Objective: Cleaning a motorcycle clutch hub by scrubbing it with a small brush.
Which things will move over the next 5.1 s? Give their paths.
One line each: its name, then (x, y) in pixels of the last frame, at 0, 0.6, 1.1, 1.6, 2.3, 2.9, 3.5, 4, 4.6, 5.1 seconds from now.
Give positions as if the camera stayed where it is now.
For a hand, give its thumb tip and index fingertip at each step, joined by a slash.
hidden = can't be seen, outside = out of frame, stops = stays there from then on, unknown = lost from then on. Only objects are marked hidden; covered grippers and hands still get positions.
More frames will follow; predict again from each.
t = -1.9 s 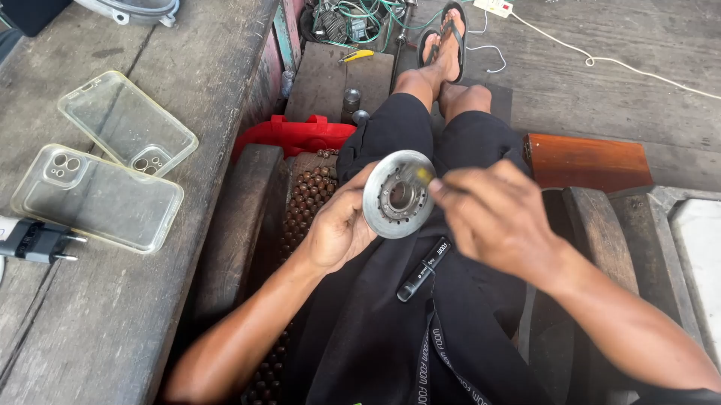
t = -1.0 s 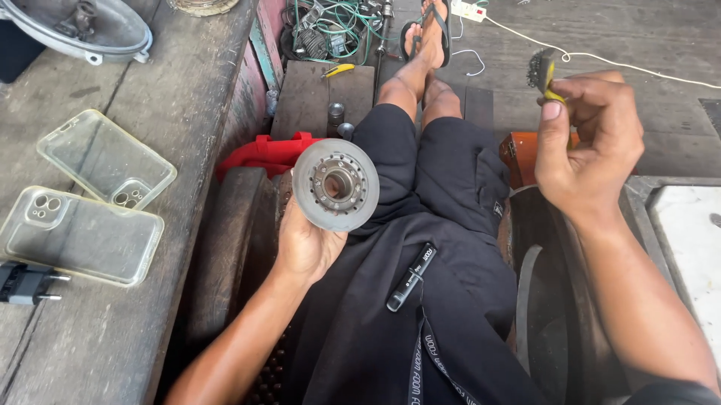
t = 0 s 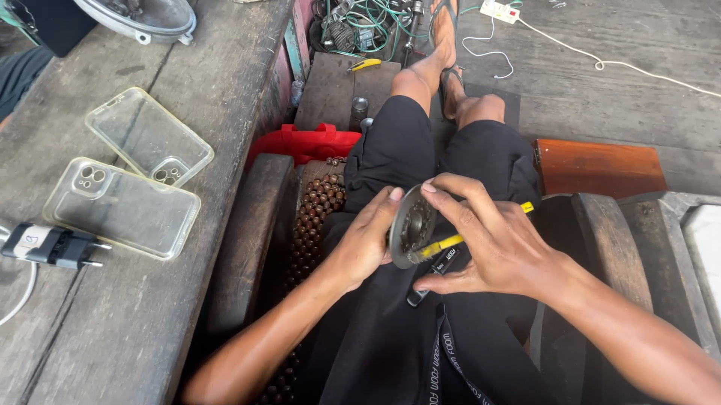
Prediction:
round metal clutch hub: (412, 226) (416, 229) (414, 231) (419, 226) (406, 218) (404, 219) (397, 215) (384, 206) (378, 212) (378, 202)
small yellow-handled brush: (456, 240) (453, 255) (451, 250) (455, 248) (478, 218) (451, 216) (435, 221) (474, 179) (468, 201) (470, 183)
left hand: (398, 191)/(414, 218) (406, 198)/(414, 222) (406, 198)/(413, 224) (409, 201)/(416, 219) (377, 185)/(400, 230) (377, 185)/(422, 197) (369, 183)/(395, 221) (368, 187)/(396, 212) (366, 193)/(395, 200) (349, 183)/(384, 170)
right hand: (415, 282)/(422, 188) (418, 270)/(416, 187) (422, 265)/(416, 188) (419, 272)/(417, 184) (447, 249)/(462, 177) (444, 225)/(447, 214) (436, 232)/(438, 221) (470, 187)/(471, 184) (448, 215)/(441, 206) (477, 193)/(483, 173)

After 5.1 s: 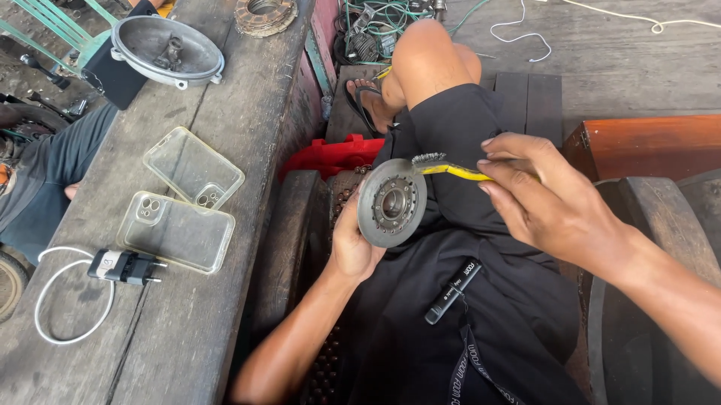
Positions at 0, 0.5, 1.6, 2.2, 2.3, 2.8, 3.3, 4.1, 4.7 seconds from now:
round metal clutch hub: (392, 202) (388, 187) (413, 194) (423, 201) (424, 202) (386, 189) (379, 198) (375, 197) (368, 194)
small yellow-handled brush: (478, 175) (470, 183) (466, 190) (463, 194) (465, 192) (483, 173) (460, 198) (443, 216) (437, 222)
left hand: (361, 187)/(396, 171) (354, 187)/(380, 160) (411, 218)/(397, 171) (429, 232)/(410, 182) (428, 232)/(411, 184) (365, 198)/(378, 152) (338, 184)/(391, 175) (329, 183)/(390, 171) (320, 179)/(389, 163)
right hand: (487, 185)/(490, 164) (495, 180)/(485, 177) (480, 187)/(478, 183) (479, 192)/(478, 189) (480, 192)/(480, 186) (505, 173)/(502, 160) (486, 202)/(475, 192) (471, 214)/(452, 205) (461, 222)/(446, 213)

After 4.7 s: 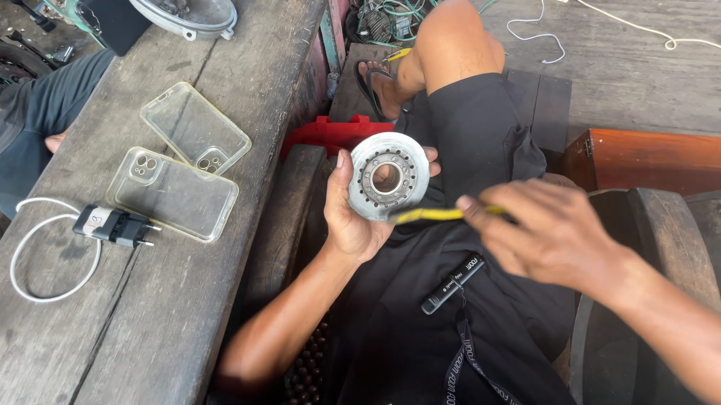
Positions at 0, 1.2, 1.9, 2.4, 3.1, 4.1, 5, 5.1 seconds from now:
small yellow-handled brush: (455, 214) (447, 210) (443, 214) (451, 206) (443, 215) (450, 204) (440, 216) (444, 213)
left hand: (339, 154)/(413, 146) (343, 154)/(408, 144) (350, 156)/(412, 147) (340, 153)/(403, 142) (349, 158)/(413, 149) (322, 148)/(395, 135) (327, 154)/(400, 138) (325, 154)/(395, 135)
right hand: (480, 216)/(466, 205) (476, 212)/(459, 201) (475, 213)/(458, 208) (481, 203)/(468, 201) (472, 212)/(457, 211) (482, 202)/(468, 200) (470, 214)/(451, 211) (472, 212)/(458, 210)

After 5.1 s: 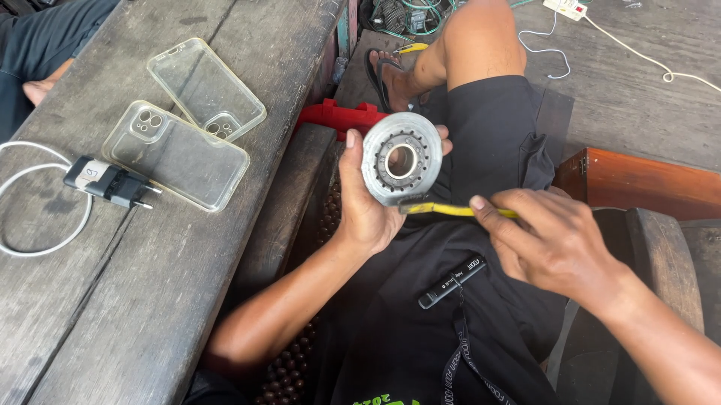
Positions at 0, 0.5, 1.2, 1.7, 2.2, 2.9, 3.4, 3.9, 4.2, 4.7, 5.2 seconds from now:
round metal clutch hub: (401, 159) (395, 153) (399, 157) (392, 153) (394, 156) (392, 156) (394, 157) (391, 156) (393, 156) (384, 149) (390, 149)
small yellow-handled brush: (464, 210) (473, 199) (465, 206) (472, 199) (462, 209) (472, 200) (453, 215) (468, 203) (455, 211) (472, 195) (465, 203)
left hand: (351, 134)/(425, 124) (340, 128)/(418, 115) (344, 132)/(419, 119) (335, 131)/(413, 115) (338, 135)/(413, 117) (335, 134)/(414, 116) (339, 136)/(413, 118) (335, 134)/(415, 122) (337, 137)/(410, 116) (317, 142)/(401, 108) (330, 137)/(384, 113)
right hand: (493, 212)/(480, 208) (508, 198)/(489, 193) (496, 208)/(483, 203) (512, 199)/(489, 193) (490, 210)/(479, 204) (502, 202)/(491, 197) (488, 212)/(469, 210) (501, 206)/(484, 196) (484, 208)/(471, 205) (505, 196)/(488, 193) (493, 208)/(482, 199)

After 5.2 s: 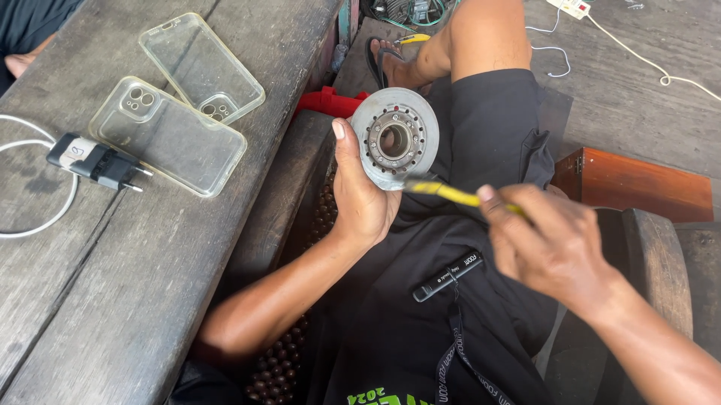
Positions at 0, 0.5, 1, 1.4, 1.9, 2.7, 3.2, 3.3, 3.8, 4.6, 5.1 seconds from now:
small yellow-handled brush: (469, 198) (466, 201) (483, 186) (482, 188) (466, 202) (459, 206) (473, 196) (480, 188) (461, 203) (465, 202) (479, 190)
left hand: (333, 125)/(389, 102) (331, 132)/(374, 102) (326, 131)/(374, 104) (328, 132)/(374, 103) (336, 134)/(385, 109) stops
right hand: (497, 204)/(486, 195) (498, 202)/(485, 199) (527, 189)/(501, 187) (515, 193)/(502, 186) (492, 209)/(484, 198) (496, 207)/(473, 197) (502, 198)/(491, 190) (515, 194)/(499, 187) (488, 208)/(478, 198) (495, 205)/(482, 198) (511, 195)/(497, 187)

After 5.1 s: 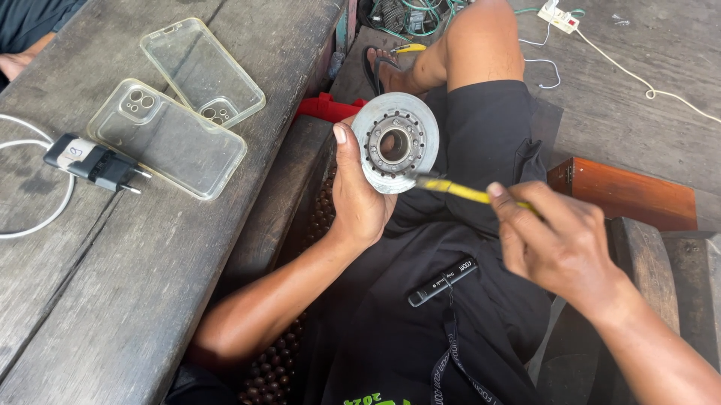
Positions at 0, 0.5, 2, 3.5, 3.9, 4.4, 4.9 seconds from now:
small yellow-handled brush: (478, 196) (488, 188) (476, 196) (473, 199) (473, 201) (491, 183) (482, 185)
left hand: (334, 130)/(385, 115) (342, 131)/(392, 118) (349, 130)/(389, 119) (352, 122)/(401, 115) (348, 128)/(391, 129) (354, 122)/(405, 111) (349, 123)/(409, 112)
right hand: (508, 201)/(495, 193) (517, 198)/(502, 187) (504, 207)/(493, 194) (506, 205)/(489, 199) (502, 206)/(488, 200) (520, 193)/(508, 182) (521, 199)/(497, 188)

